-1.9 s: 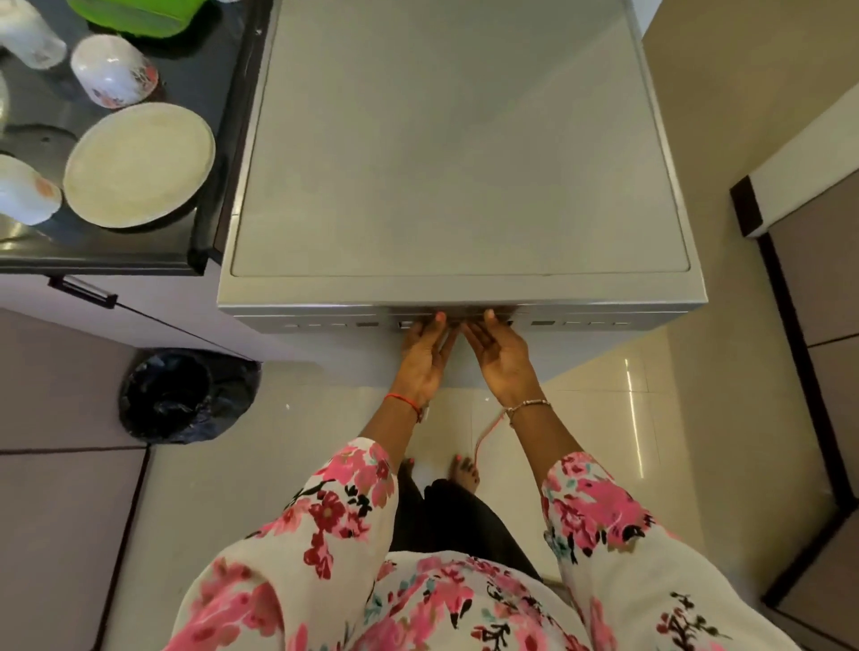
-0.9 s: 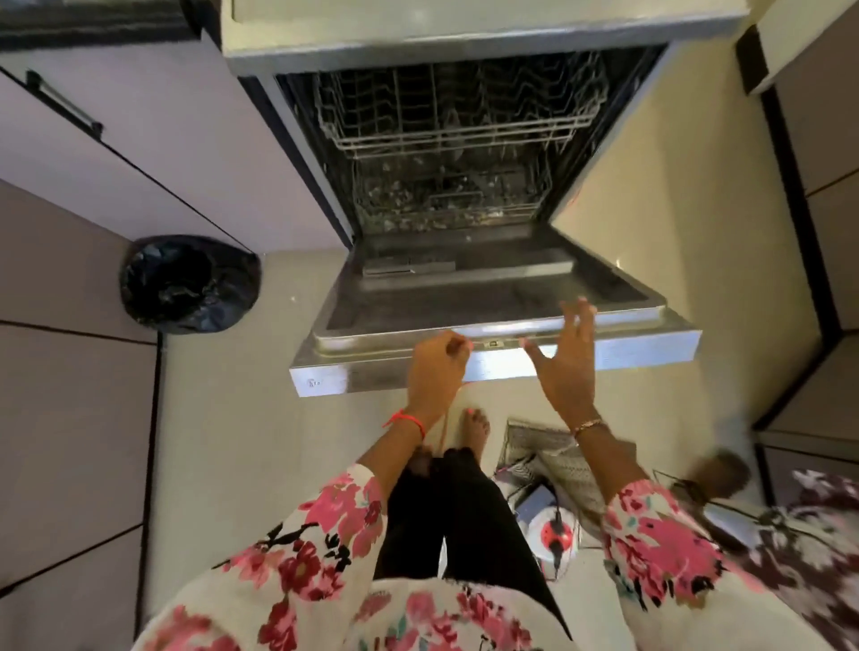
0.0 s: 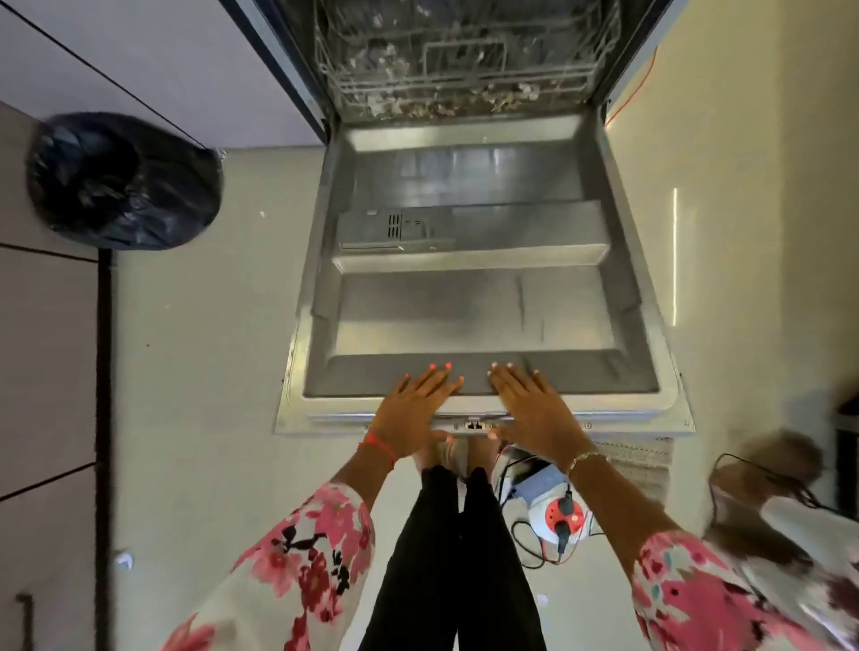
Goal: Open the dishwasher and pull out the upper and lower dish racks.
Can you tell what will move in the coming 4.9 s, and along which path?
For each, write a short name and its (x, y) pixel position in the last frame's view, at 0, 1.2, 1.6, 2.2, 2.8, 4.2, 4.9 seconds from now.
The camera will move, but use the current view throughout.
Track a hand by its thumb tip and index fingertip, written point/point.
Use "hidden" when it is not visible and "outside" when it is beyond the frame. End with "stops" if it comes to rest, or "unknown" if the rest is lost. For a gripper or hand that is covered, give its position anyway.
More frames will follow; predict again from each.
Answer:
steel dishwasher door: (476, 275) (471, 310) stops
lower wire dish rack: (467, 60) (467, 60) (467, 60) (462, 30) (465, 133) (463, 246) (463, 246)
left hand: (451, 430)/(459, 371) (454, 318)/(447, 304) (438, 130)/(433, 122) (428, 75)/(436, 69) (428, 249)/(437, 246) (415, 16)/outside outside
right hand: (490, 437)/(491, 373) (492, 324)/(497, 307) (501, 112)/(497, 119) (496, 67)/(490, 58) (513, 239)/(501, 244) outside outside

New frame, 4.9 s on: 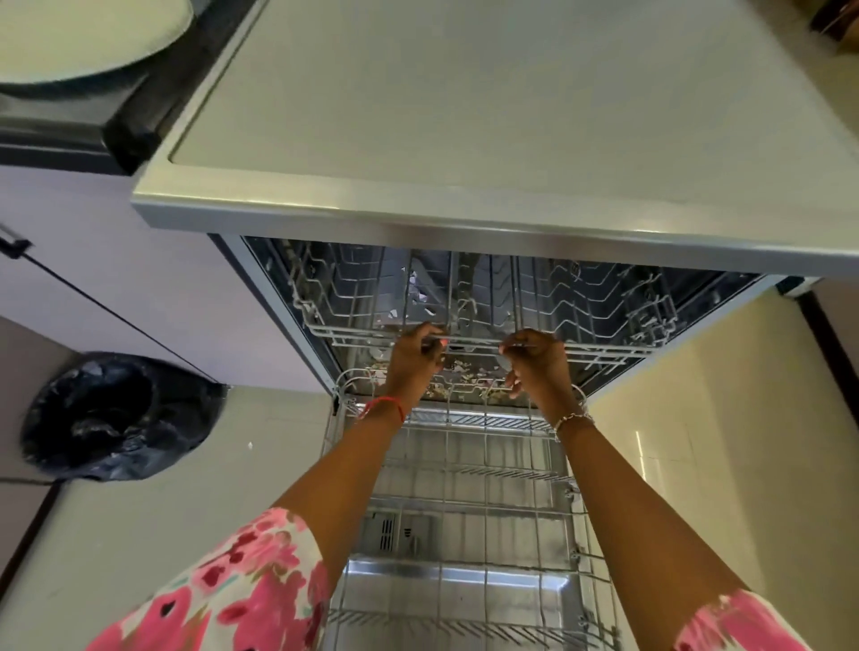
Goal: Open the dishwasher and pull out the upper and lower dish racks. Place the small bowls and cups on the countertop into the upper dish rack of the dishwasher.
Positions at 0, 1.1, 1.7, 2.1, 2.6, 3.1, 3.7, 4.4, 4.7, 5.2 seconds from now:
upper wire dish rack: (476, 306) (464, 462) (503, 424) stops
left hand: (441, 345)/(445, 340) outside outside outside outside outside outside outside outside outside
right hand: (500, 353)/(501, 348) outside outside outside outside outside outside outside outside outside

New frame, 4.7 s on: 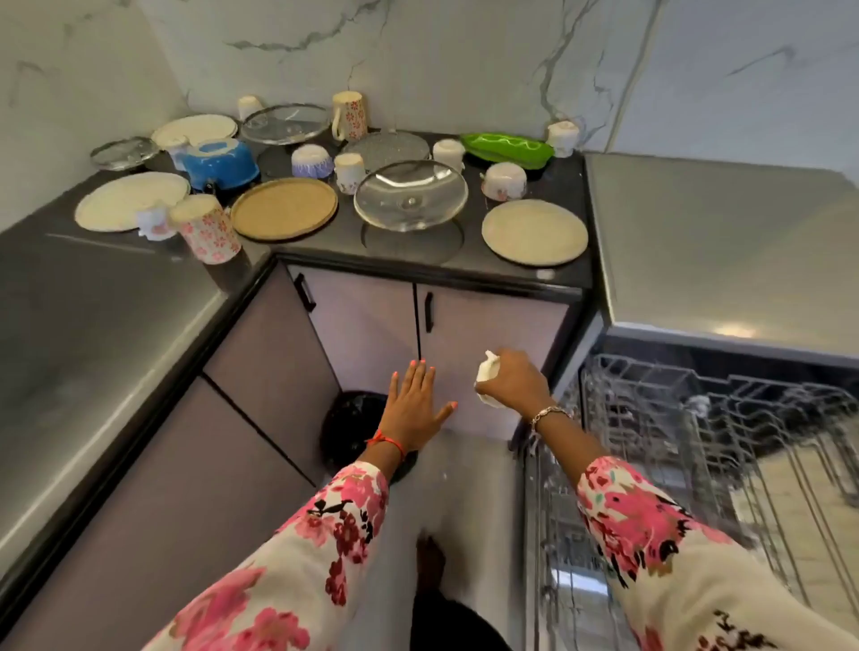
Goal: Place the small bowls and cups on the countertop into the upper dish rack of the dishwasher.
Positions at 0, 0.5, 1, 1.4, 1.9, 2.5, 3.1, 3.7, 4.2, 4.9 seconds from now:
small white teacup: (491, 378) outside outside (822, 650) (716, 613) (697, 610) (709, 620) stops
left hand: (452, 400)/(428, 363) outside/(562, 625) outside outside/(719, 630) outside outside outside/(675, 630) (492, 493)/(456, 433) (262, 351)/(238, 321) (143, 249)/(116, 245)
right hand: (474, 388)/(493, 357) outside outside outside/(810, 619) (722, 639)/(708, 582) (705, 635)/(687, 579) (716, 635)/(715, 574) (530, 460)/(545, 414) (346, 338)/(364, 303) (133, 178)/(146, 150)

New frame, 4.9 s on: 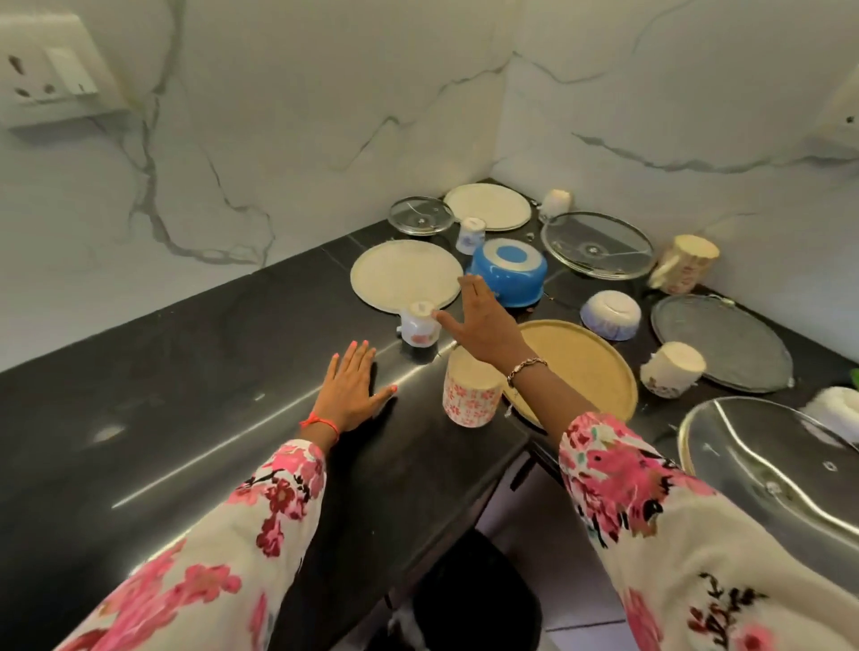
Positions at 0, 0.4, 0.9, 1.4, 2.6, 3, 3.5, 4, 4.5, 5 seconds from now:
white teacup with pink flower: (420, 323) (414, 323) (412, 326) (405, 379) outside hidden hidden outside outside outside
left hand: (399, 386)/(372, 344) (392, 371)/(370, 335) (391, 370)/(371, 334) (392, 405)/(373, 361) unknown
right hand: (436, 309)/(462, 274) (408, 333)/(413, 293) (407, 337)/(402, 301) (394, 397)/(396, 345) outside unknown

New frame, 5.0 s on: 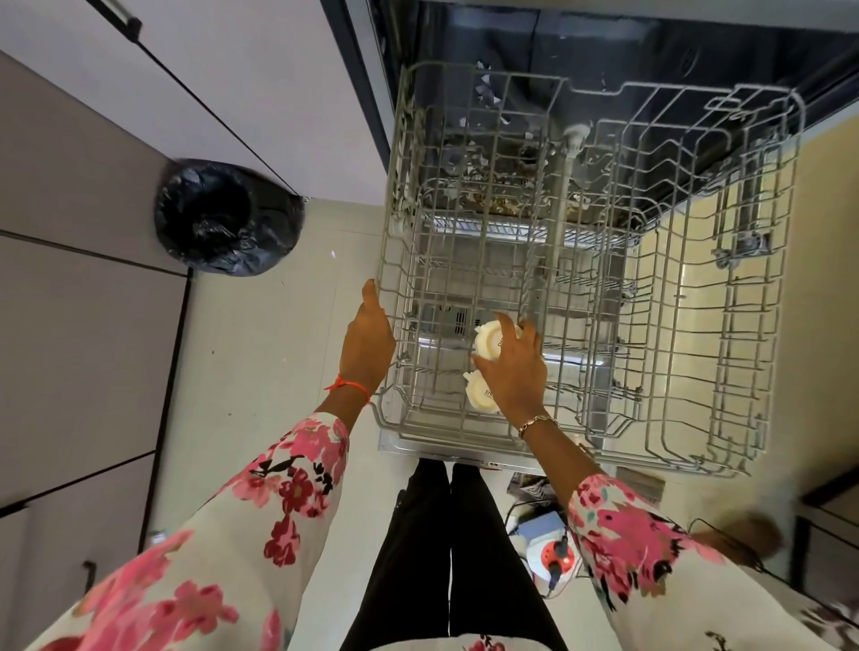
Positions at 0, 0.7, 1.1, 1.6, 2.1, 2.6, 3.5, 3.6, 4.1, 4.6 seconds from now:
left hand: (376, 319)/(367, 282) (378, 316)/(368, 281) (375, 317)/(368, 280) (384, 324)/(352, 281) (53, 239)/(38, 132) outside outside outside outside outside
right hand: (475, 354)/(501, 315) (475, 356)/(496, 314) (477, 360)/(501, 315) (474, 338)/(508, 299) (187, 185)/(238, 109) outside outside outside outside outside

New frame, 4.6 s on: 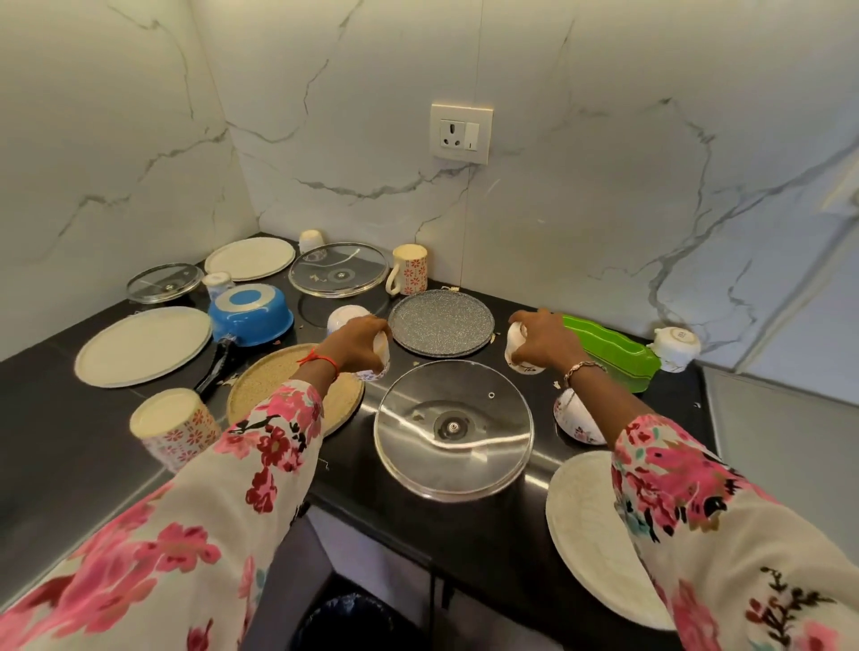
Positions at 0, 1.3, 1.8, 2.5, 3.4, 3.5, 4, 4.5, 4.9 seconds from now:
white patterned teacup: (522, 346) hidden hidden outside outside outside outside outside outside
white cup with dark floral print: (374, 354) outside hidden outside outside outside outside outside outside

